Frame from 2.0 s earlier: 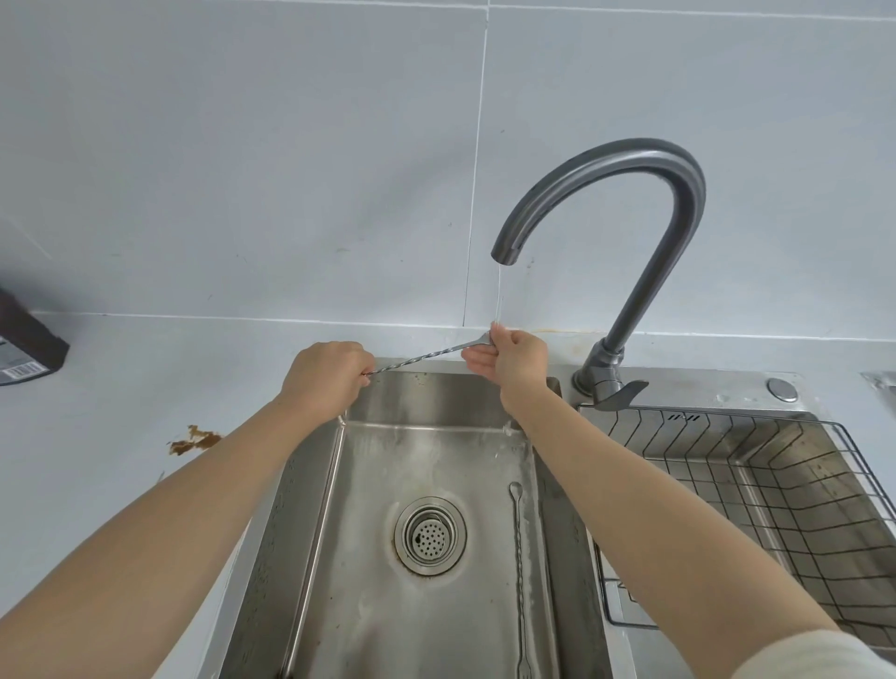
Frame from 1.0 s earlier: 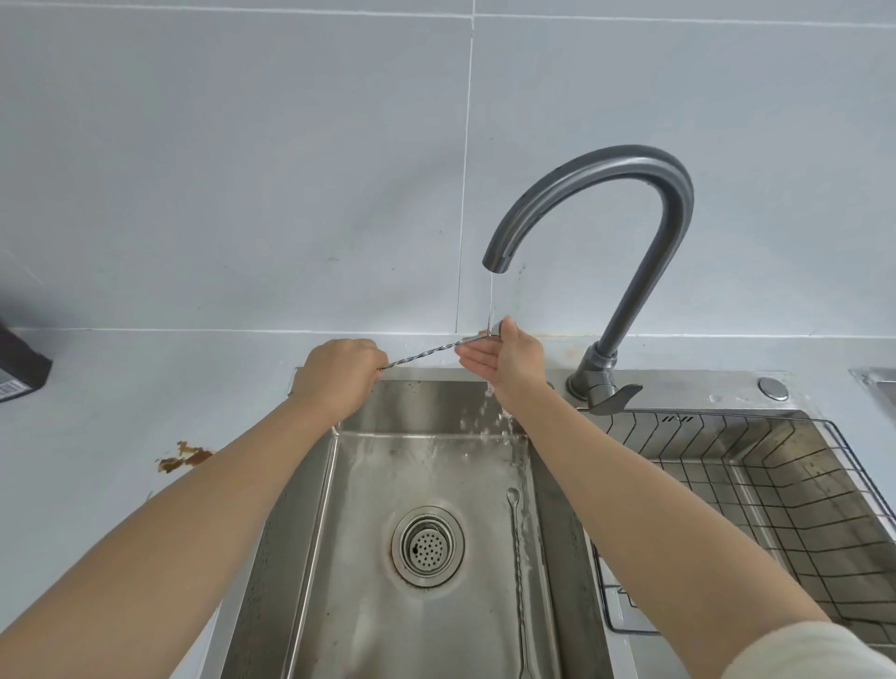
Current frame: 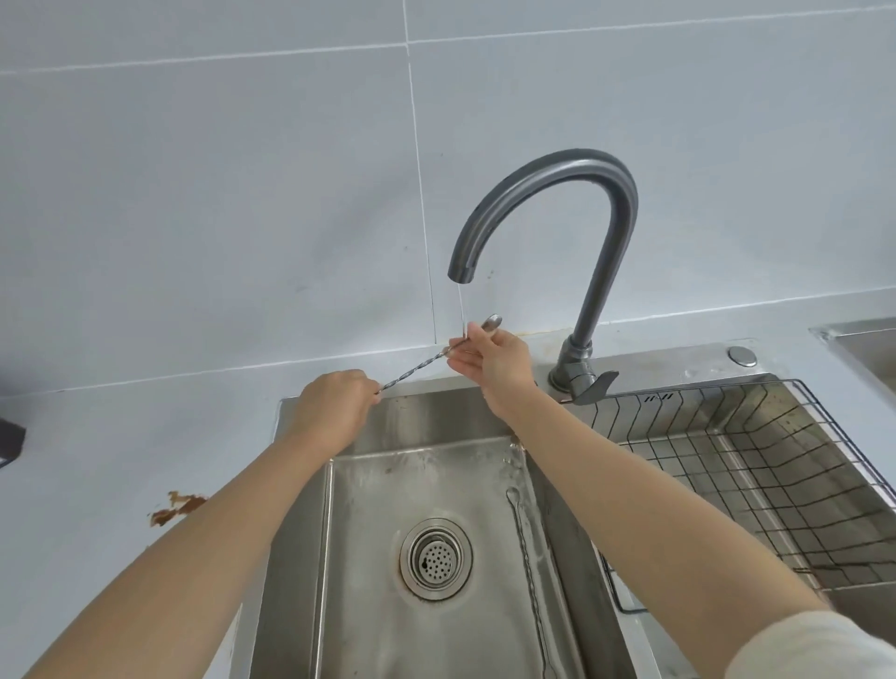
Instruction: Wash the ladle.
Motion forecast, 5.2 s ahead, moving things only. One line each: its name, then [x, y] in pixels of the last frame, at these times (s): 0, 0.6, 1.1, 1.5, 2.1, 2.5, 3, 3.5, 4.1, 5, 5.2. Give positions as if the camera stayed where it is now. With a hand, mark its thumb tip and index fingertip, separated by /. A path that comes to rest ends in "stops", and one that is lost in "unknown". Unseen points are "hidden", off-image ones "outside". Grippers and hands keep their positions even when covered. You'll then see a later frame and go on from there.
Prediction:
twisted metal bar spoon with fork end: [398, 379] [366, 395] [420, 367] [439, 345] [464, 325] [466, 320] [452, 316] [438, 297] [401, 294] [406, 313] [405, 309]
left hand: [369, 387]/[358, 402] [339, 400]/[331, 419] [397, 373]/[394, 391] [408, 354]/[400, 375] [450, 344]/[455, 353] [454, 332]/[455, 356] [449, 288]/[451, 308] [447, 296]/[453, 300] [420, 289]/[422, 292] [444, 321]/[443, 321] [448, 318]/[441, 322]
right hand: [467, 326]/[464, 338] [444, 331]/[451, 333] [470, 323]/[469, 329] [456, 326]/[455, 329] [452, 326]/[462, 312] [461, 311]/[448, 307] [444, 315]/[447, 329] [446, 311]/[453, 327] [462, 313]/[468, 327] [469, 318]/[475, 332] [472, 311]/[479, 325]

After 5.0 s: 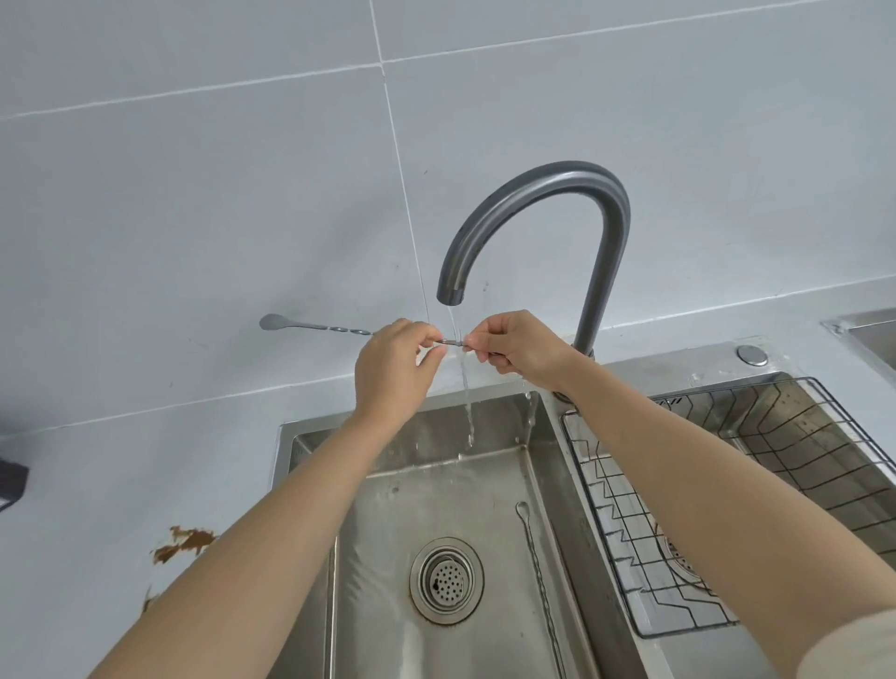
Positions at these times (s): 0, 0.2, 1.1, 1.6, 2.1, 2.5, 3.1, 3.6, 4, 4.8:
twisted metal bar spoon with fork end: [398, 336] [396, 333] [405, 361] [366, 384] [359, 387] [358, 397] [376, 385] [356, 403] [345, 411] [385, 402]
left hand: [438, 342]/[437, 341] [441, 340]/[435, 344] [403, 354]/[406, 367] [370, 374]/[366, 393] [361, 377]/[363, 393] [366, 385]/[364, 405] [391, 373]/[383, 385] [360, 392]/[354, 411] [349, 398]/[345, 411] [385, 393]/[379, 419]
right hand: [464, 337]/[470, 352] [466, 330]/[473, 345] [481, 334]/[491, 323] [431, 354]/[453, 343] [447, 336]/[454, 340] [468, 317]/[440, 335] [425, 345]/[435, 339] [433, 342]/[435, 345] [429, 348]/[443, 353] [441, 331]/[435, 334]

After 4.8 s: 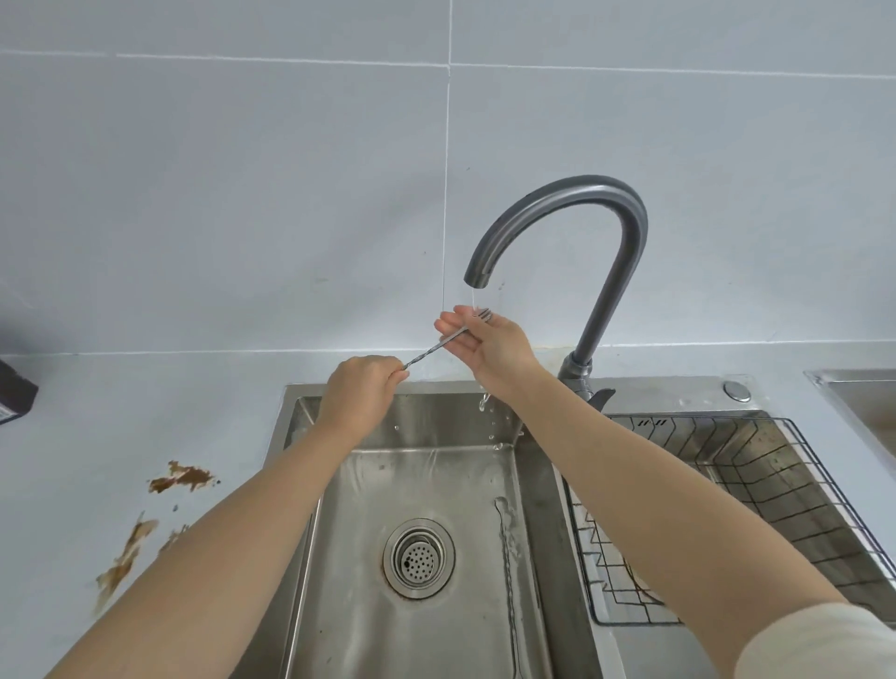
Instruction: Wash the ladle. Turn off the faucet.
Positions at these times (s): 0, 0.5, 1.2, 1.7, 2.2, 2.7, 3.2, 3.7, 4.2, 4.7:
twisted metal bar spoon with fork end: [399, 370] [463, 348] [473, 327] [469, 323] [470, 324] [462, 376] [475, 562] [479, 604] [477, 606] [475, 595]
left hand: [399, 362]/[389, 386] [463, 356]/[462, 360] [472, 330]/[484, 338] [462, 356]/[474, 374] [464, 354]/[468, 370] [470, 425]/[471, 441] [469, 592]/[472, 607] [471, 625]/[469, 629] [481, 597]/[471, 607] [489, 256]/[477, 233]
right hand: [460, 313]/[455, 313] [477, 305]/[463, 310] [479, 293]/[468, 289] [461, 297]/[457, 299] [462, 321]/[477, 316] [458, 378]/[455, 379] [471, 548]/[482, 544] [479, 582]/[482, 579] [476, 539]/[483, 537] [576, 400]/[569, 403]

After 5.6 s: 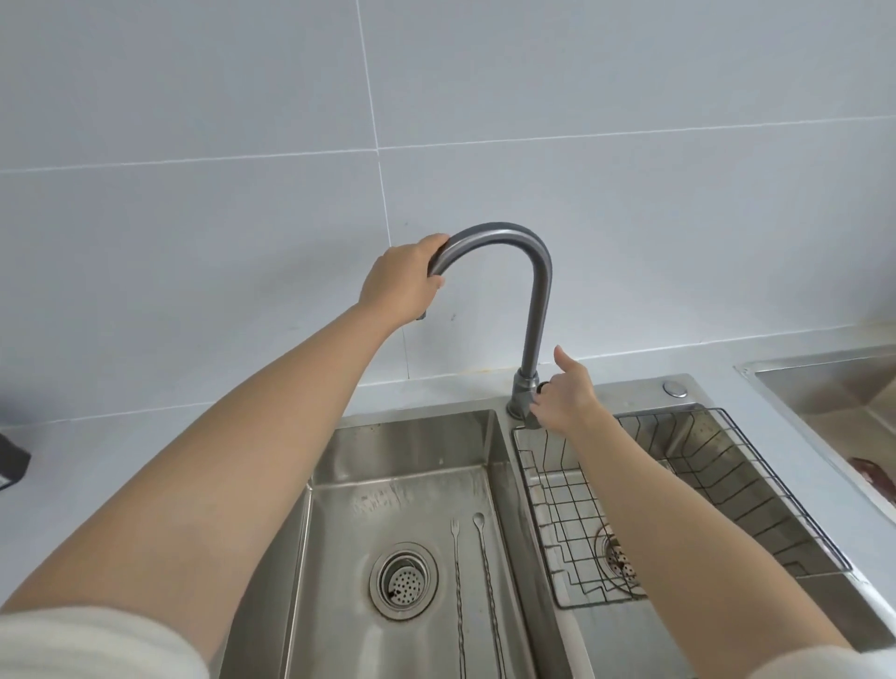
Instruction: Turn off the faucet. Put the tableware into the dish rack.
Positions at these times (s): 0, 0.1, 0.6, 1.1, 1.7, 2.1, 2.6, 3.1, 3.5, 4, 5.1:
twisted metal bar spoon with fork end: [490, 601] [490, 601] [490, 601] [489, 595] [476, 583] [468, 535] [542, 494] [632, 519] [640, 547] [647, 556] [651, 566]
left hand: [436, 273]/[448, 245] [441, 276]/[444, 242] [469, 592]/[477, 598] [477, 624]/[485, 620] [481, 612]/[477, 608] [445, 554]/[449, 551] [499, 500]/[506, 511] [590, 522]/[598, 526] [606, 534]/[627, 544] [615, 545]/[625, 552] [619, 553]/[623, 557]
right hand: [551, 350]/[536, 376] [537, 357]/[529, 379] [466, 520]/[467, 516] [490, 565]/[496, 560] [473, 554]/[472, 557] [486, 499]/[481, 495] [596, 478]/[583, 481] [682, 512]/[666, 511] [689, 528]/[667, 529] [708, 532]/[677, 527] [729, 539]/[702, 545]

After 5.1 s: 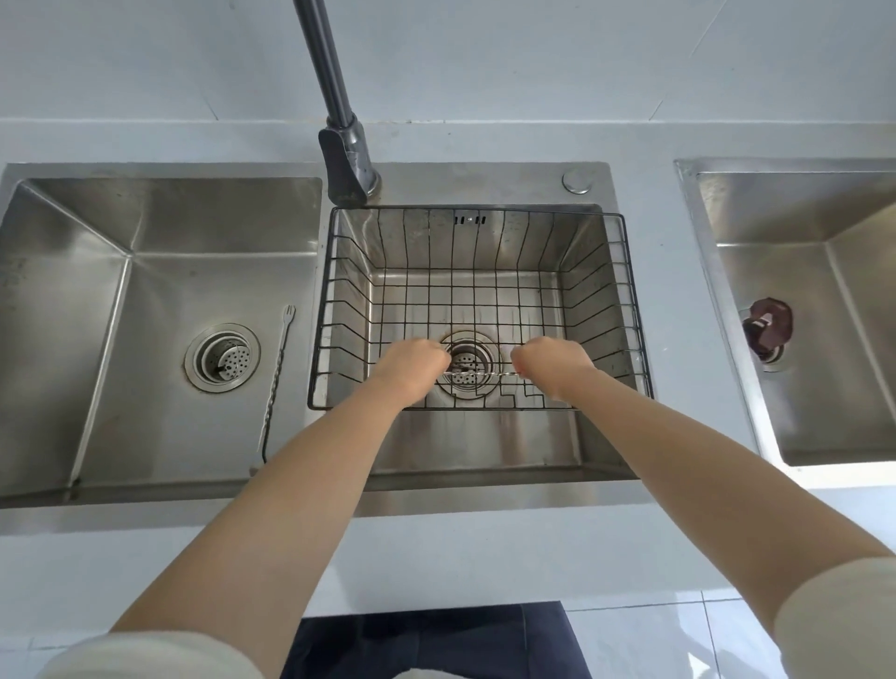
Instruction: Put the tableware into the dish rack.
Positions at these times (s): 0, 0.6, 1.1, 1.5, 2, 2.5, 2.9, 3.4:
twisted metal bar spoon with fork end: [273, 391] [273, 391] [273, 391] [273, 386] [283, 387] [222, 363] [218, 263] [433, 292]
left hand: [424, 360]/[434, 364] [408, 335]/[410, 341] [201, 396]/[211, 396] [233, 410]/[244, 403] [253, 407]/[269, 400] [195, 378]/[201, 373] [152, 263]/[176, 263] [373, 273]/[386, 280]
right hand: [550, 361]/[525, 363] [503, 331]/[497, 331] [234, 308]/[245, 305] [269, 347]/[262, 349] [262, 363]/[273, 370] [226, 316]/[225, 320] [270, 232]/[252, 230] [480, 280]/[462, 274]

